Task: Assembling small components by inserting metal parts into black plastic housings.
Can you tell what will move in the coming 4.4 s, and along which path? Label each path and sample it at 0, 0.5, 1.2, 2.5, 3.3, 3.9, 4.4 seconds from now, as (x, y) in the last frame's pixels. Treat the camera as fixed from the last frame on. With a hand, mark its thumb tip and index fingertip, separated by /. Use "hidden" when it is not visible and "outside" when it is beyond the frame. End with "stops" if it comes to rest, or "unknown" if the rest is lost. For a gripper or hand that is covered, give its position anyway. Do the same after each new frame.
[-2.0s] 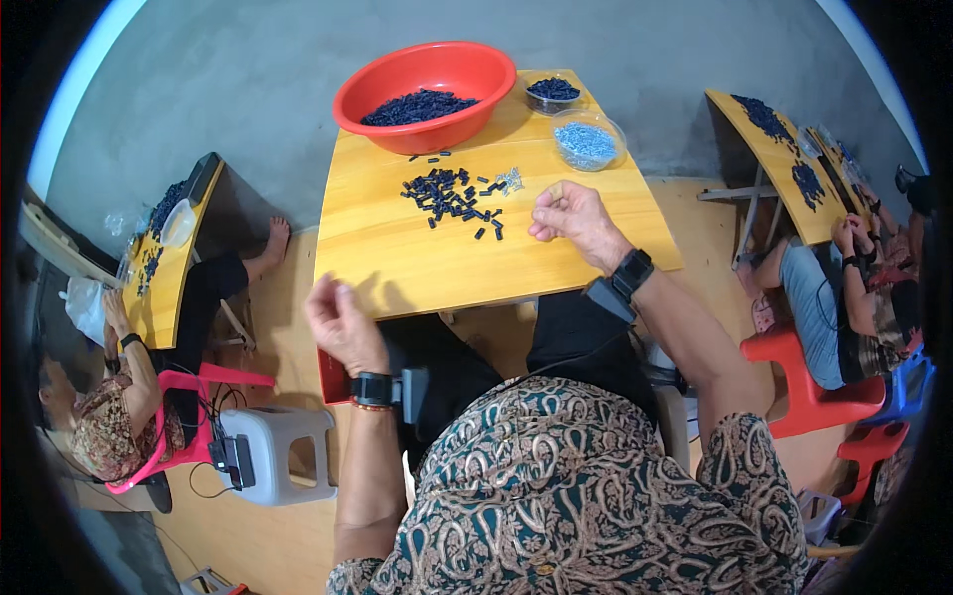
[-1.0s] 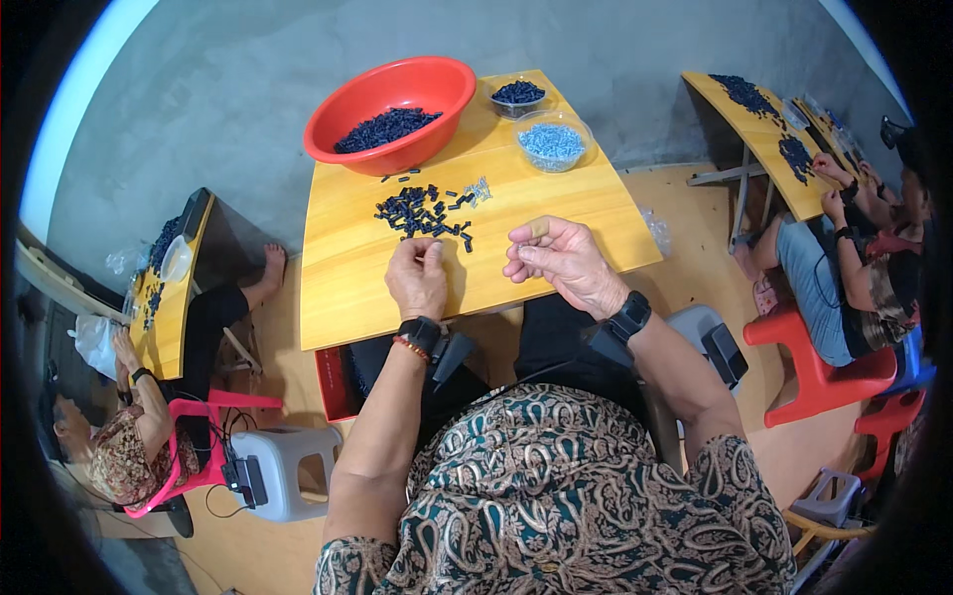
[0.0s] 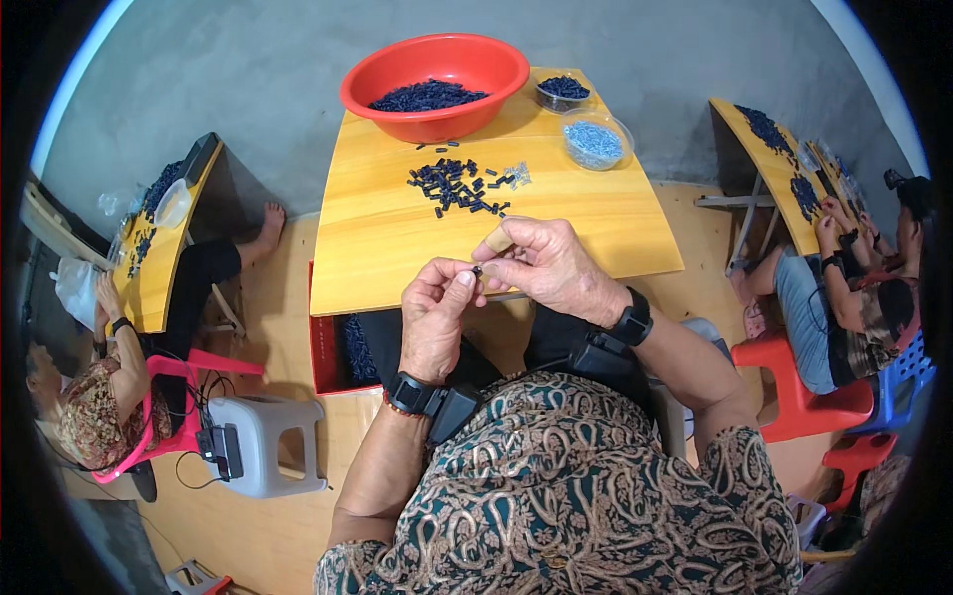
left hand: (469, 273)/(473, 273) (478, 275)/(477, 277) (477, 273)/(487, 277) (469, 280)/(470, 286) (447, 277)/(449, 282) stops
right hand: (492, 268)/(482, 260) (497, 265)/(487, 260) (500, 269)/(489, 260) (494, 282)/(486, 275) (492, 211)/(474, 207) (481, 212)/(472, 203) (482, 205)/(475, 199)

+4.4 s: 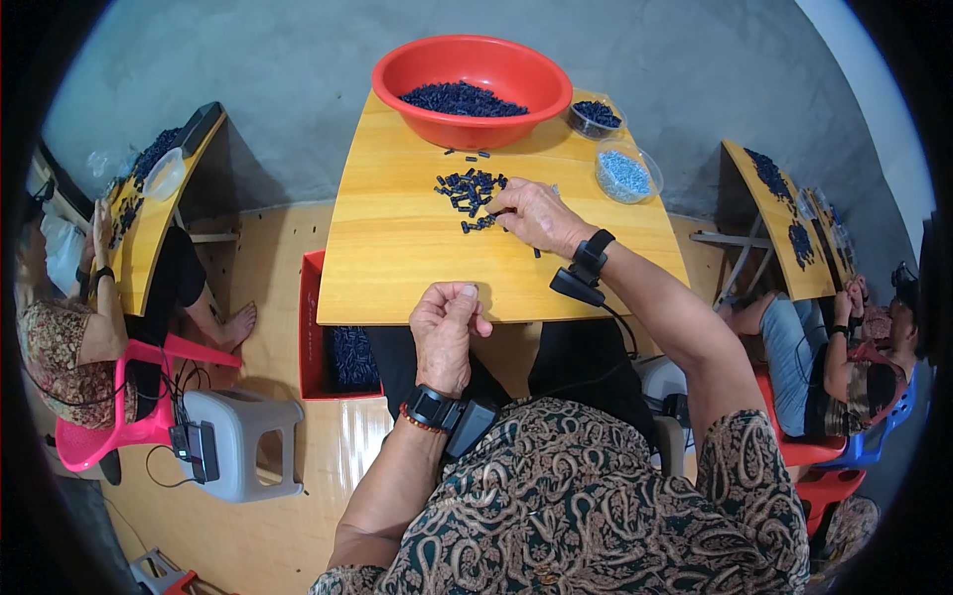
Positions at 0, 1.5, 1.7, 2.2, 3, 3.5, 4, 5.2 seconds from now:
black plastic housing: hidden hidden hidden hidden (438, 269) (460, 273) (482, 277) (505, 295)
small black insert with metal pin: hidden hidden hidden hidden hidden hidden (510, 255) (507, 286)
left hand: (470, 287)/(472, 293) (434, 273)/(435, 277) (434, 272)/(434, 278) (434, 270)/(433, 276) (437, 271)/(438, 276) (439, 271)/(440, 276) (479, 282)/(480, 281) (496, 297)/(502, 301)
right hand: (503, 220)/(496, 213) (460, 243)/(459, 241) (465, 252)/(462, 250) (480, 254)/(472, 251) (500, 205)/(493, 202) (493, 212)/(490, 210) (521, 250)/(509, 242) (517, 287)/(508, 274)

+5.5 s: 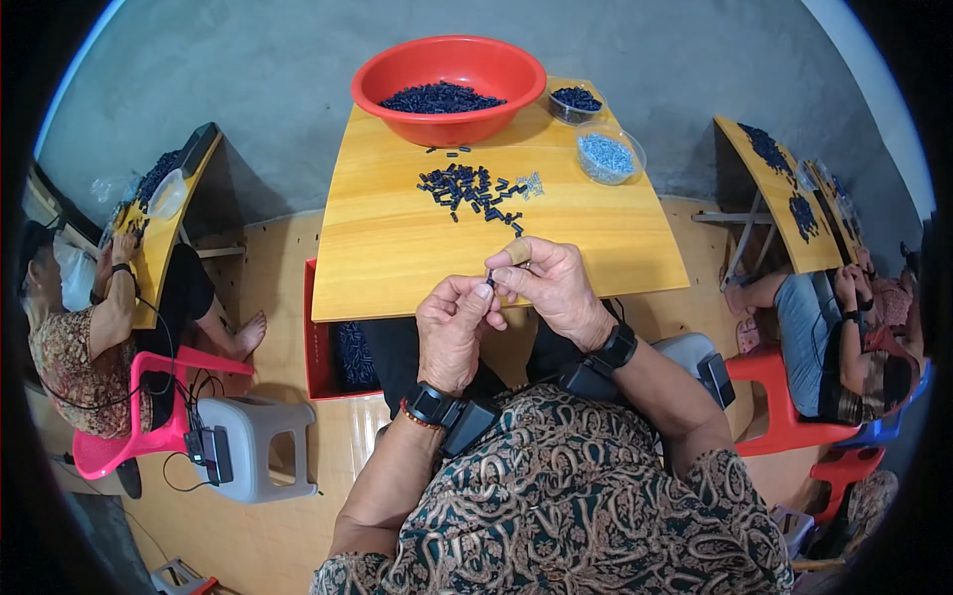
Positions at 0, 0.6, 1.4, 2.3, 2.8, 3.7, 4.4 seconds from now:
black plastic housing: (490, 284) (486, 288) (493, 290) (495, 299) (436, 289) (340, 272) (350, 269)
small black insert with metal pin: (491, 274) (487, 283) (496, 287) (496, 296) hidden hidden hidden
left hand: (483, 286)/(490, 288) (482, 289)/(485, 290) (477, 287)/(482, 295) (485, 297)/(492, 302) (484, 299)/(488, 305) (344, 278)/(340, 276) (349, 275)/(337, 265)
right hand: (500, 274)/(493, 265) (498, 280)/(491, 276) (493, 311)/(484, 275) (499, 317)/(508, 301) (491, 319)/(489, 294) (553, 200)/(549, 199) (555, 207)/(555, 205)

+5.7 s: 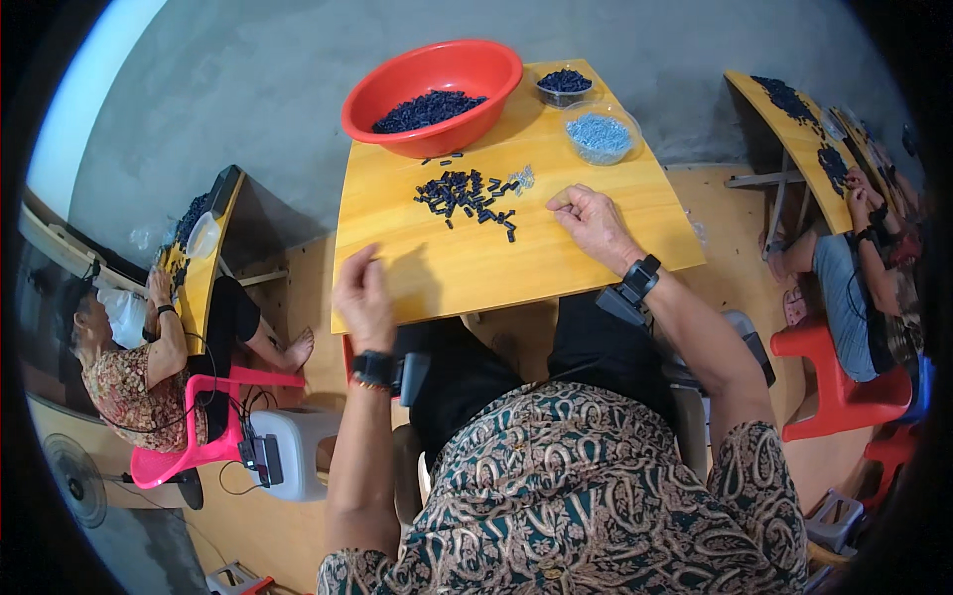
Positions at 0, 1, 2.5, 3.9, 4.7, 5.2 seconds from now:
black plastic housing: (511, 237) hidden (480, 287) (490, 289) stops
left hand: (378, 268)/(373, 250) (495, 241)/(486, 238) (474, 295)/(467, 290) stops
right hand: (562, 213)/(558, 209) (556, 214)/(549, 208) (488, 280)/(480, 276) (497, 289)/(493, 287) (492, 300)/(480, 288) (498, 291)/(483, 287)

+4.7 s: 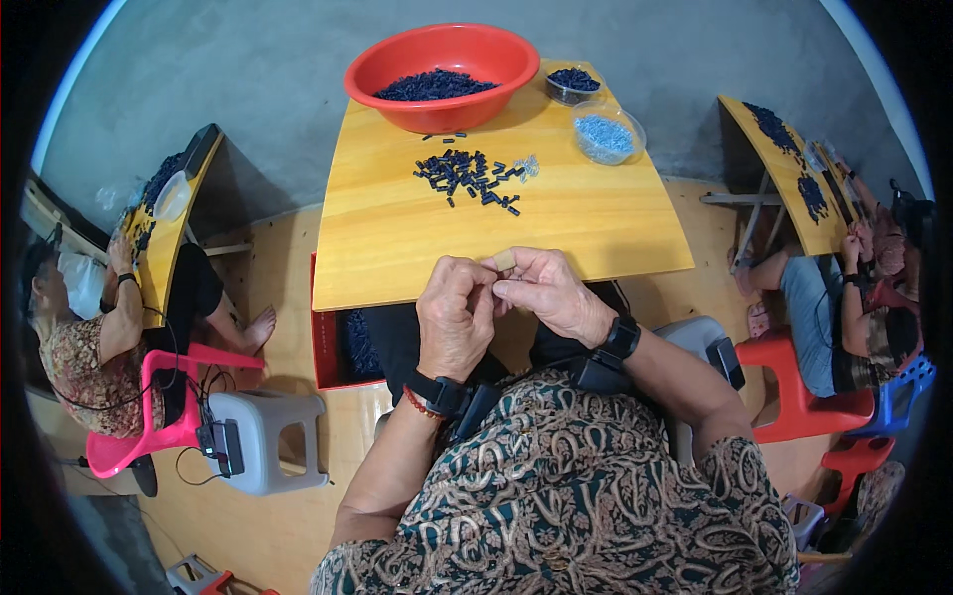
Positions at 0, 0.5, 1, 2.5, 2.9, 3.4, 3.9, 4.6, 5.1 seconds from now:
black plastic housing: (488, 276) (487, 277) hidden hidden hidden hidden hidden (454, 266) (473, 265)
left hand: (485, 281)/(485, 278) (478, 281)/(477, 277) (468, 273)/(466, 266) (471, 268)/(469, 268) (465, 274)/(464, 261) (446, 264)/(435, 258) (443, 262)/(438, 263) (440, 264)/(438, 268) (459, 266)/(457, 267)
right hand: (495, 285)/(480, 272) (502, 276)/(486, 271) (486, 263)/(464, 268) (489, 242)/(461, 255) (492, 230)/(454, 248) (479, 260)/(461, 258) (473, 274)/(465, 266) (475, 273)/(466, 263) (480, 269)/(475, 266)

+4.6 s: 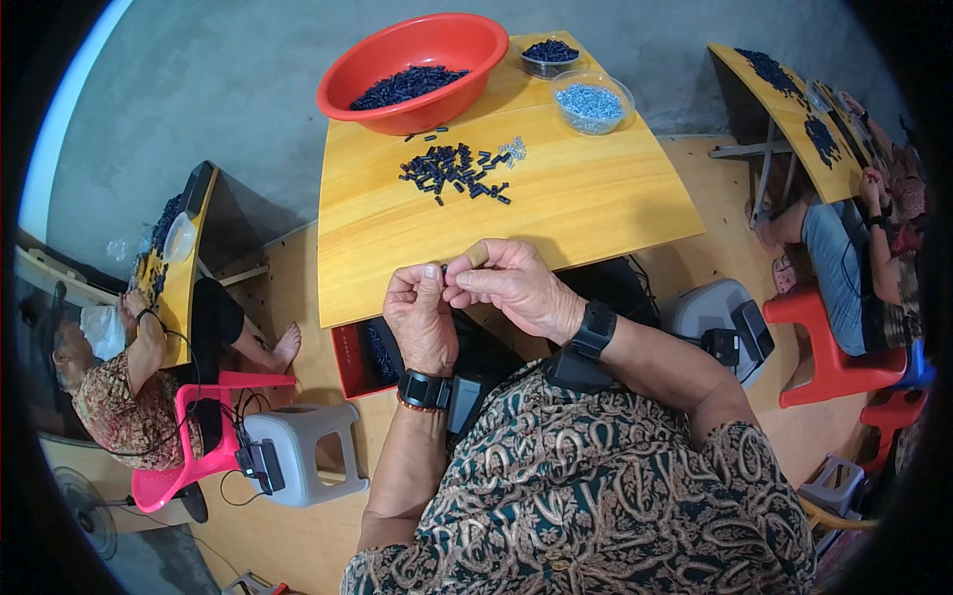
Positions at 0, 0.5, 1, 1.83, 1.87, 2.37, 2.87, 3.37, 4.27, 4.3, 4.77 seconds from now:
black plastic housing: (444, 269) (461, 266) (436, 261) (430, 260) (431, 260) (425, 259) (439, 260) (455, 265) stops
left hand: (428, 269)/(428, 273) (448, 269)/(446, 270) (432, 267)/(433, 254) (432, 264)/(426, 253) (432, 264)/(426, 253) (426, 265)/(421, 255) (439, 265)/(436, 256) (451, 269)/(449, 260) (453, 271)/(456, 262) stops
right hand: (462, 274)/(453, 265) (468, 269)/(463, 266) (454, 200)/(451, 193) (456, 197)/(457, 198) (457, 197)/(457, 198) (458, 198)/(457, 199) (443, 216)/(437, 209) (472, 244)/(461, 238) (467, 255)/(460, 249) (467, 255)/(460, 249) (467, 259)/(461, 257)

